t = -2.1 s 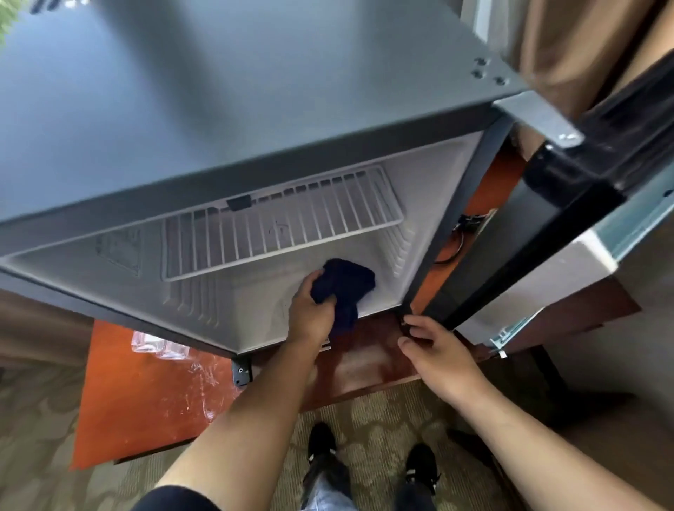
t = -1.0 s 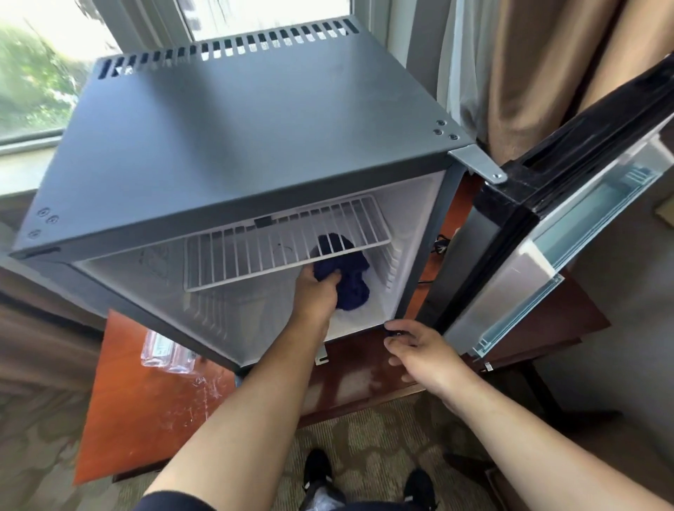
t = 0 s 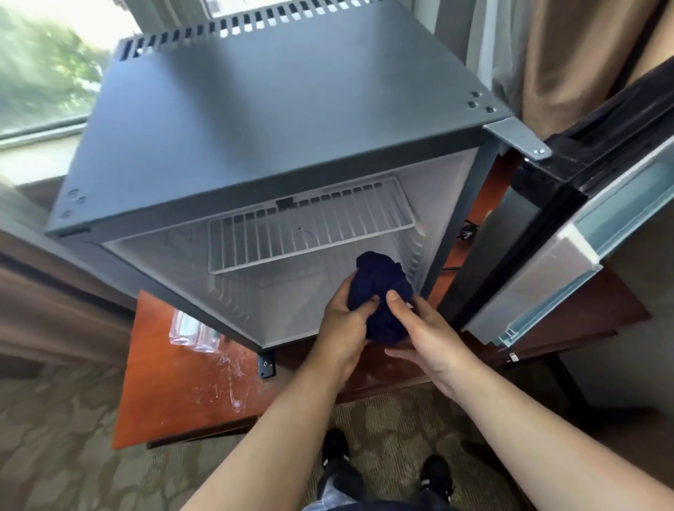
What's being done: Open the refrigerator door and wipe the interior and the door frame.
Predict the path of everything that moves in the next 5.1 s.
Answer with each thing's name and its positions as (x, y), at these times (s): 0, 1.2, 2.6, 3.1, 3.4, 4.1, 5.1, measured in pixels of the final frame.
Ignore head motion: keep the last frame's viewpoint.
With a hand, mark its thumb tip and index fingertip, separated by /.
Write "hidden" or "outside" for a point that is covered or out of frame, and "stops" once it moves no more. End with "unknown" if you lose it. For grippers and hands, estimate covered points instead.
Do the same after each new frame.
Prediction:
dark blue cloth: (380, 294) (248, 286) (278, 300) (256, 258) (264, 309) (242, 270) (209, 284)
left hand: (381, 299)/(374, 271) (240, 355)/(253, 343) (262, 360)/(272, 351) (256, 348)/(264, 337) (253, 355)/(264, 345) (215, 314)/(227, 293) (178, 311)/(207, 299)
right hand: (389, 292)/(385, 287) (247, 297)/(240, 284) (291, 311)/(276, 287) (256, 261)/(256, 255) (275, 319)/(264, 302) (249, 274)/(246, 261) (220, 301)/(214, 284)

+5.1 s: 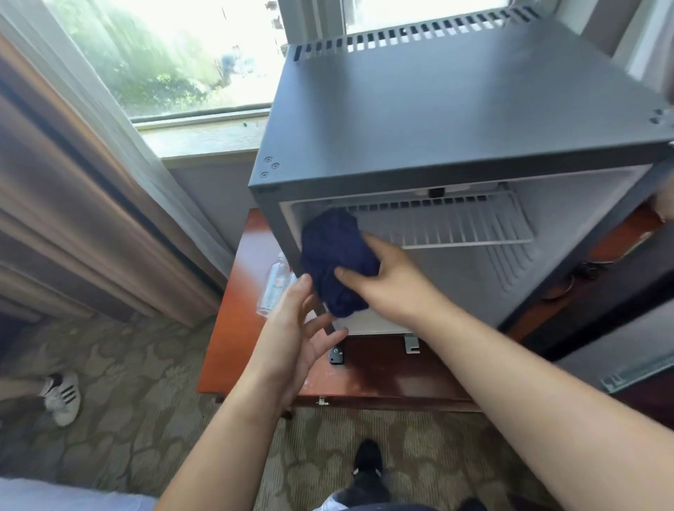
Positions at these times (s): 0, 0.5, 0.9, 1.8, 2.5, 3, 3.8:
dark blue cloth: (336, 258) (452, 241) (501, 230) (545, 235) (445, 360) (370, 293) (366, 338)
left hand: (311, 275)/(329, 272) (456, 252)/(422, 217) (514, 247)/(501, 184) (549, 249)/(552, 207) (443, 364)/(425, 322) (348, 343)/(338, 309) (363, 341)/(361, 336)
right hand: (343, 275)/(340, 260) (453, 270)/(478, 225) (512, 240)/(522, 206) (505, 321)/(534, 290) (474, 349)/(454, 348) (369, 286)/(377, 277) (364, 346)/(370, 325)

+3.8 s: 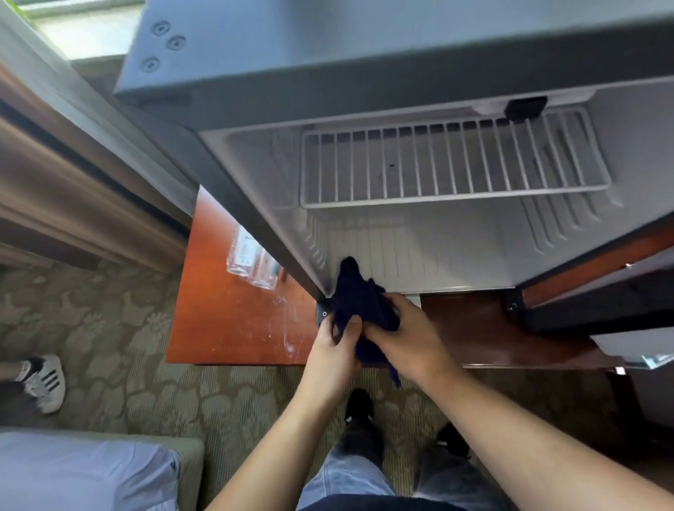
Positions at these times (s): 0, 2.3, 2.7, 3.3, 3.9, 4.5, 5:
dark blue cloth: (363, 310) (402, 216) (440, 206) (511, 187) (486, 290) (328, 266) (330, 297)
left hand: (360, 315)/(357, 305) (399, 233)/(399, 217) unknown
right hand: (362, 321)/(368, 294) (528, 358)/(519, 347) (518, 351)/(506, 341) (550, 366)/(534, 357) (530, 306)/(512, 297) (337, 275)/(335, 242) (327, 301)/(321, 279)

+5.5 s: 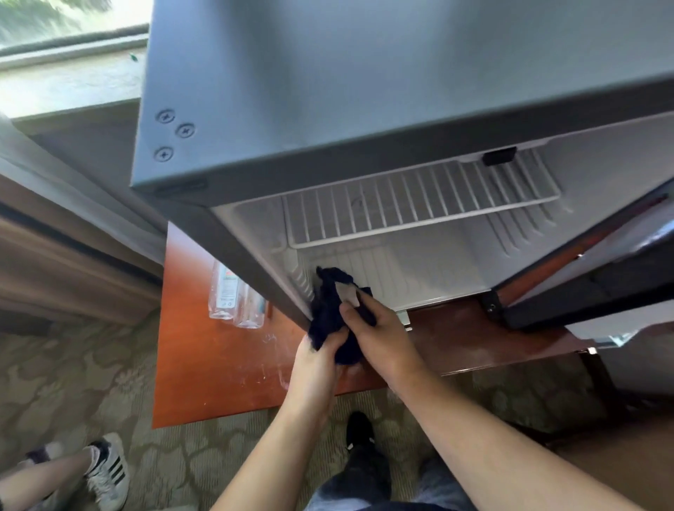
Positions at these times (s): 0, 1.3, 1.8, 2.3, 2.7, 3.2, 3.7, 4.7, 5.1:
dark blue cloth: (337, 311) (450, 255) (349, 295) (408, 308) (394, 255) (451, 240) (480, 300) (614, 459) hidden
left hand: (348, 331)/(343, 309) (462, 291)/(462, 254) (360, 326)/(345, 290) (425, 333)/(407, 296) (385, 269)/(368, 238) (471, 254)/(448, 215) (468, 315)/(465, 289) (551, 492)/(518, 356) unknown
right hand: (343, 306)/(339, 289) (552, 370)/(533, 361) (500, 366)/(483, 359) (510, 351)/(498, 346) (536, 358)/(522, 350) (587, 390)/(571, 379) (581, 397)/(565, 386) outside unknown

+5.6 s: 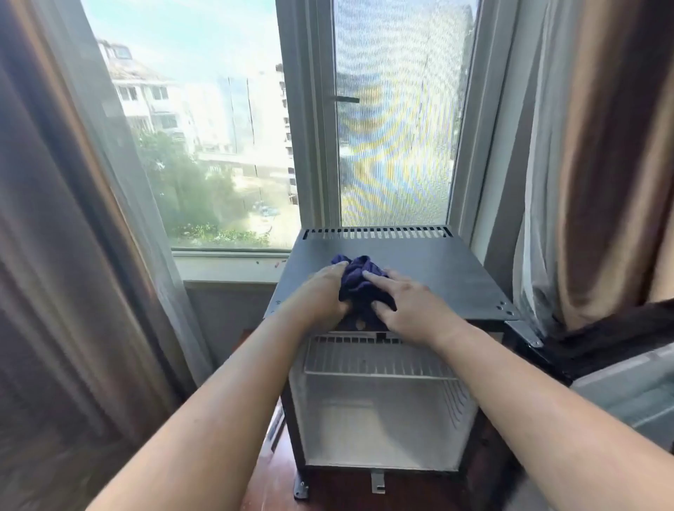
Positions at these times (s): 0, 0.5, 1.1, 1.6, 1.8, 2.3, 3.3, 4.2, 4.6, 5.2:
dark blue cloth: (362, 286) (370, 259) (374, 230) (401, 250) (436, 266) (471, 281) (430, 227) (392, 295) (353, 289) (321, 237)
left hand: (352, 302)/(350, 272) (364, 267)/(357, 239) (368, 237)/(371, 220) (394, 262)/(395, 235) (431, 281)/(430, 248) (463, 295)/(463, 260) (420, 234)/(426, 214) (376, 312)/(388, 276) (334, 303)/(343, 277) (309, 244)/(315, 224)
right hand: (371, 301)/(364, 269) (382, 261)/(372, 244) (381, 231)/(377, 220) (417, 256)/(408, 247) (456, 278)/(441, 264) (491, 291)/(473, 275) (443, 239)/(433, 225) (410, 322)/(397, 292) (367, 310)/(351, 283) (324, 251)/(322, 235)

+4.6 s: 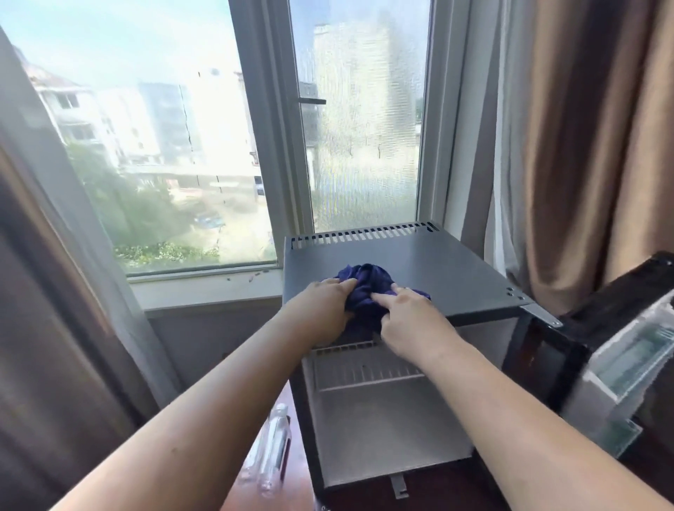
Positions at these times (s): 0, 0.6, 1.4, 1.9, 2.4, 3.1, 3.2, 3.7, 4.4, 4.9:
dark blue cloth: (369, 295) (312, 244) (310, 252) (311, 299) (303, 312) (283, 252) (280, 248) (276, 251) (270, 308) (276, 332)
left hand: (352, 312)/(353, 284) (301, 253)/(303, 231) (300, 264)/(306, 241) (300, 318)/(309, 282) (292, 326)/(303, 289) (282, 272)/(284, 238) (280, 270)/(280, 236) (277, 276)/(276, 242) (273, 342)/(268, 299) (276, 368)/(268, 324)
right hand: (389, 316)/(365, 289) (319, 259)/(312, 242) (326, 258)/(317, 249) (332, 315)/(320, 297) (321, 327)/(308, 306) (272, 264)/(286, 256) (273, 263)/(283, 253) (272, 268)/(277, 247) (270, 339)/(273, 309) (279, 363)/(269, 334)

